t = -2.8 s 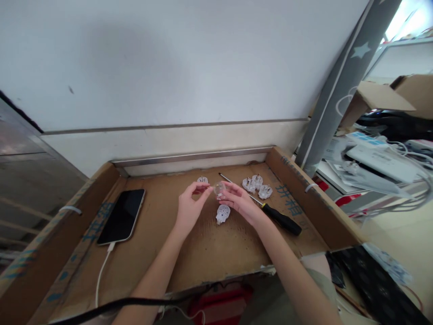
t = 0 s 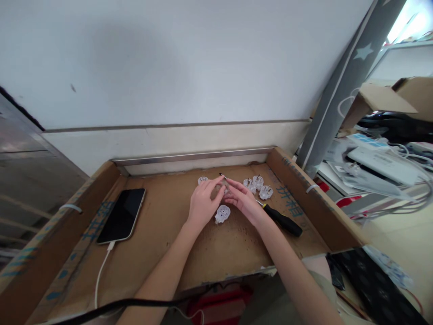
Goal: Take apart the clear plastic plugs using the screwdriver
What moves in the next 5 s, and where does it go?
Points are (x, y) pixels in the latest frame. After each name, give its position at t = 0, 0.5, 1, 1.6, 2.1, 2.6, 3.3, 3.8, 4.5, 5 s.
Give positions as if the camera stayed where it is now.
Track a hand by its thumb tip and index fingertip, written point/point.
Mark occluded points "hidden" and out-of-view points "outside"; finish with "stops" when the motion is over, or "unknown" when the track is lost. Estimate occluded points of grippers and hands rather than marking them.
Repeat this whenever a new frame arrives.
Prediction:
clear plastic plug with white base: (223, 214) (223, 214) (224, 214) (228, 208) (225, 194) (223, 193) (222, 188) stops
clear plastic plug cover: (226, 189) (230, 188) (238, 184) (239, 184) (234, 187) (227, 191) hidden hidden hidden hidden
left hand: (223, 188)/(224, 179) (223, 188)/(225, 180) (214, 216)/(222, 215) (232, 220)/(229, 199) (229, 203)/(227, 183) (227, 204)/(226, 183) (224, 194)/(221, 181) (219, 189)/(219, 181) (218, 190)/(221, 182) (218, 187)/(220, 185)
right hand: (229, 187)/(226, 181) (234, 185)/(226, 182) (241, 180)/(233, 179) (243, 178)/(235, 178) (237, 182)/(234, 181) (228, 191)/(228, 186) (227, 190)/(226, 183) (226, 189)/(223, 186) (226, 189)/(224, 185) (226, 189)/(225, 182)

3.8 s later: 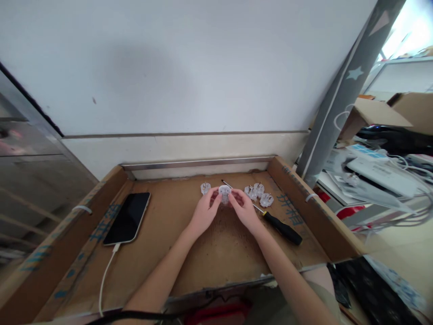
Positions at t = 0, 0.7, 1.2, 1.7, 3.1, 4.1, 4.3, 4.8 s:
black and yellow screwdriver: (273, 221) (273, 221) (273, 221) (274, 224) (367, 239) (337, 211) (314, 187) (304, 188)
clear plastic plug with white base: (225, 193) (226, 195) (225, 193) (208, 185) (230, 216) stops
left hand: (221, 195)/(222, 188) (220, 196)/(224, 188) (221, 194)/(223, 192) (208, 187)/(204, 179) (230, 214)/(229, 207) (231, 209)/(231, 204) (230, 210)/(229, 204) (231, 212)/(230, 212)
right hand: (228, 195)/(225, 192) (228, 196)/(226, 191) (228, 195)/(228, 189) (286, 240)/(291, 225) outside unknown

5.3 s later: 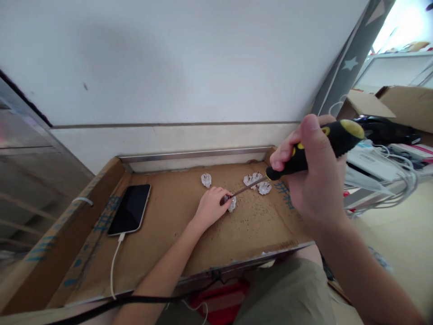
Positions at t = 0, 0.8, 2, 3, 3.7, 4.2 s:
black and yellow screwdriver: (294, 162) (260, 139) hidden (254, 140) (244, 143) (249, 142)
right hand: (306, 122)/(297, 144) (256, 118)/(254, 110) unknown

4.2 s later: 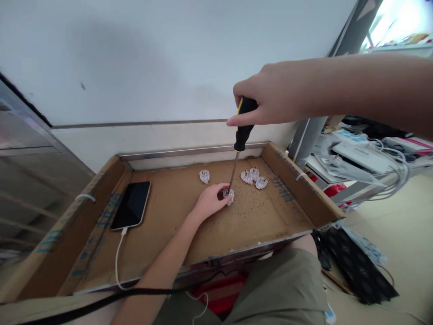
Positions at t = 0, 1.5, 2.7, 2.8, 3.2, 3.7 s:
right hand: (231, 127)/(242, 112) (240, 138)/(237, 112) (245, 133)/(245, 105) (246, 135)/(243, 112) (239, 133)/(241, 106) (228, 125)/(232, 103)

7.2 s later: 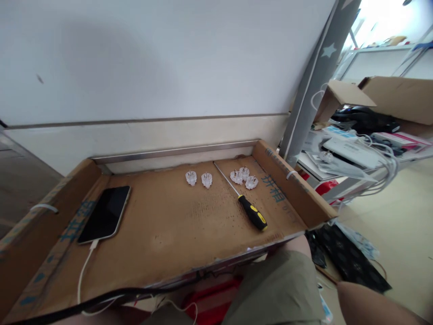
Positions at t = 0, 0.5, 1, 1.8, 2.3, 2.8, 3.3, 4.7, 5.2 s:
black and yellow screwdriver: (245, 202) (245, 202) (245, 204) (240, 209) (315, 187) (323, 209) (312, 198) (240, 145) (244, 154)
clear plastic plug: (236, 177) (236, 177) (236, 177) (220, 190) (213, 206) (215, 205) (217, 206) stops

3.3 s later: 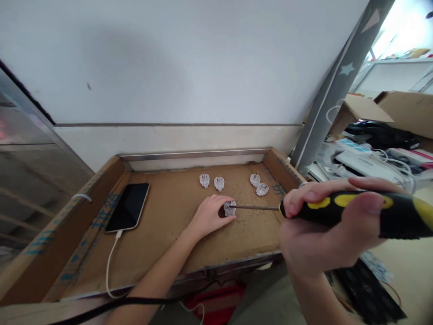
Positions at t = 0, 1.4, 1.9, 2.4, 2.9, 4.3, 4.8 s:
black and yellow screwdriver: (325, 209) (253, 152) (257, 161) (256, 158) (260, 156) (254, 157) (251, 156)
right hand: (371, 194)/(360, 189) (248, 139)/(243, 129) (262, 158)/(248, 140) (261, 151)/(239, 132) (265, 155)/(247, 137) (263, 161)/(241, 141) unknown

